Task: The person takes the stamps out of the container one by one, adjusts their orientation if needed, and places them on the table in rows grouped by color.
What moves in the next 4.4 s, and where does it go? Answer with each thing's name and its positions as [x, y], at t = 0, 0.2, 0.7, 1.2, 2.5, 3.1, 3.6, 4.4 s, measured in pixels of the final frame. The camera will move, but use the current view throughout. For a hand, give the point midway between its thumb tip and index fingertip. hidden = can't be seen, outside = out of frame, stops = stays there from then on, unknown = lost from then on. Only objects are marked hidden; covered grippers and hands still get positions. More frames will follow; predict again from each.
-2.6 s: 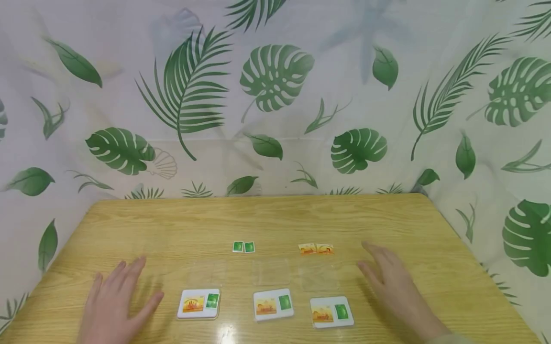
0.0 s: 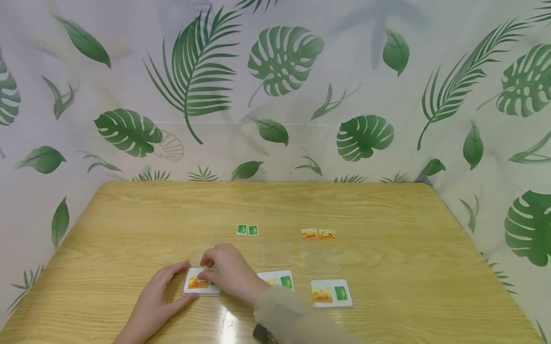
orange-yellow stamp: [198, 282] [198, 283] [196, 283] [196, 282] [194, 280] [198, 279] [207, 273] [250, 261]
right hand: [215, 263] [214, 266] [213, 271] [214, 272] [209, 270] [211, 267] [220, 263] [256, 248]

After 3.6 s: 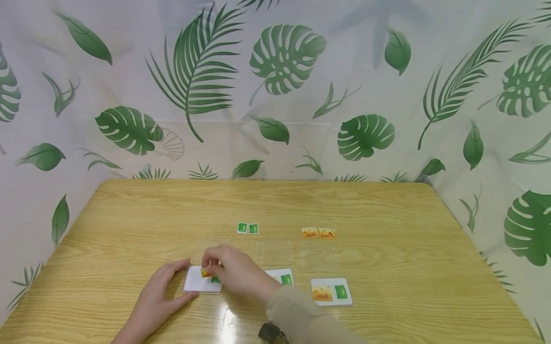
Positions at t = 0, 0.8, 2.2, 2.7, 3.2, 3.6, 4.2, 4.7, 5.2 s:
orange-yellow stamp: [208, 271] [251, 259] [289, 231] stops
right hand: [221, 262] [257, 246] [293, 222] [296, 223] [297, 224] [296, 224] [296, 222] [289, 217] [257, 242]

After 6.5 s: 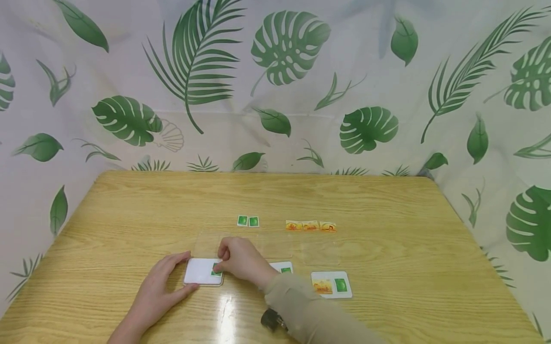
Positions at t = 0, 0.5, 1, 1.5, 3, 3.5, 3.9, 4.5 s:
green stamp: [216, 269] [219, 271] [221, 272] [222, 272] [230, 235] [229, 220] stops
right hand: [231, 257] [232, 258] [232, 259] [232, 261] [241, 224] [241, 211] stops

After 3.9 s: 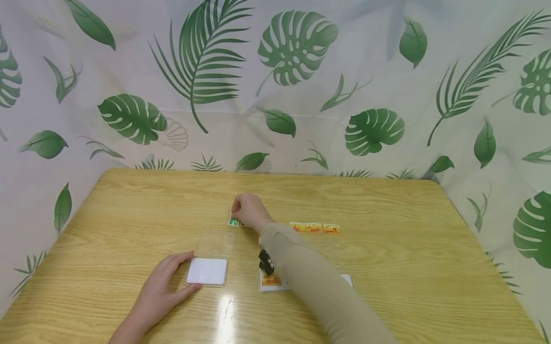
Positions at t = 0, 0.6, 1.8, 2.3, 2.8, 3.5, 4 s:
left hand: [212, 261] [212, 261] [212, 261] [213, 261] [213, 259] [263, 266] [275, 267]
right hand: [246, 211] [245, 212] [248, 214] [261, 228] [274, 241] [282, 258] [282, 261]

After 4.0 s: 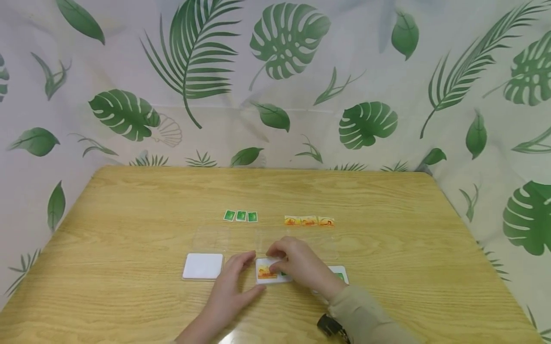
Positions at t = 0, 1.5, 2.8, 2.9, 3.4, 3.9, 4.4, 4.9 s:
orange-yellow stamp: [267, 272] [266, 270] [267, 270] [267, 269] [284, 251] [317, 234] [341, 225] [344, 223]
right hand: [277, 255] [275, 260] [275, 261] [275, 259] [288, 245] [320, 225] [340, 215] [345, 213]

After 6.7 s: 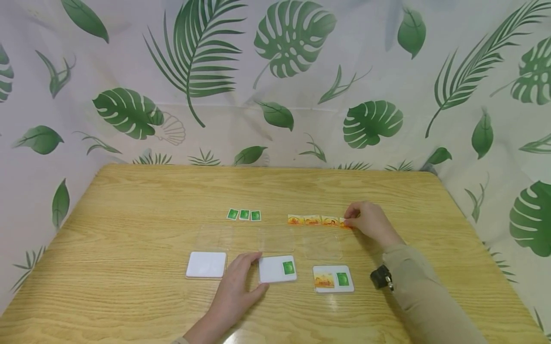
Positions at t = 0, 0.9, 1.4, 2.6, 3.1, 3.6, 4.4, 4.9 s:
right hand: [347, 215] [348, 214] [329, 219] [294, 258] [297, 258] [298, 257] [297, 256] [295, 251]

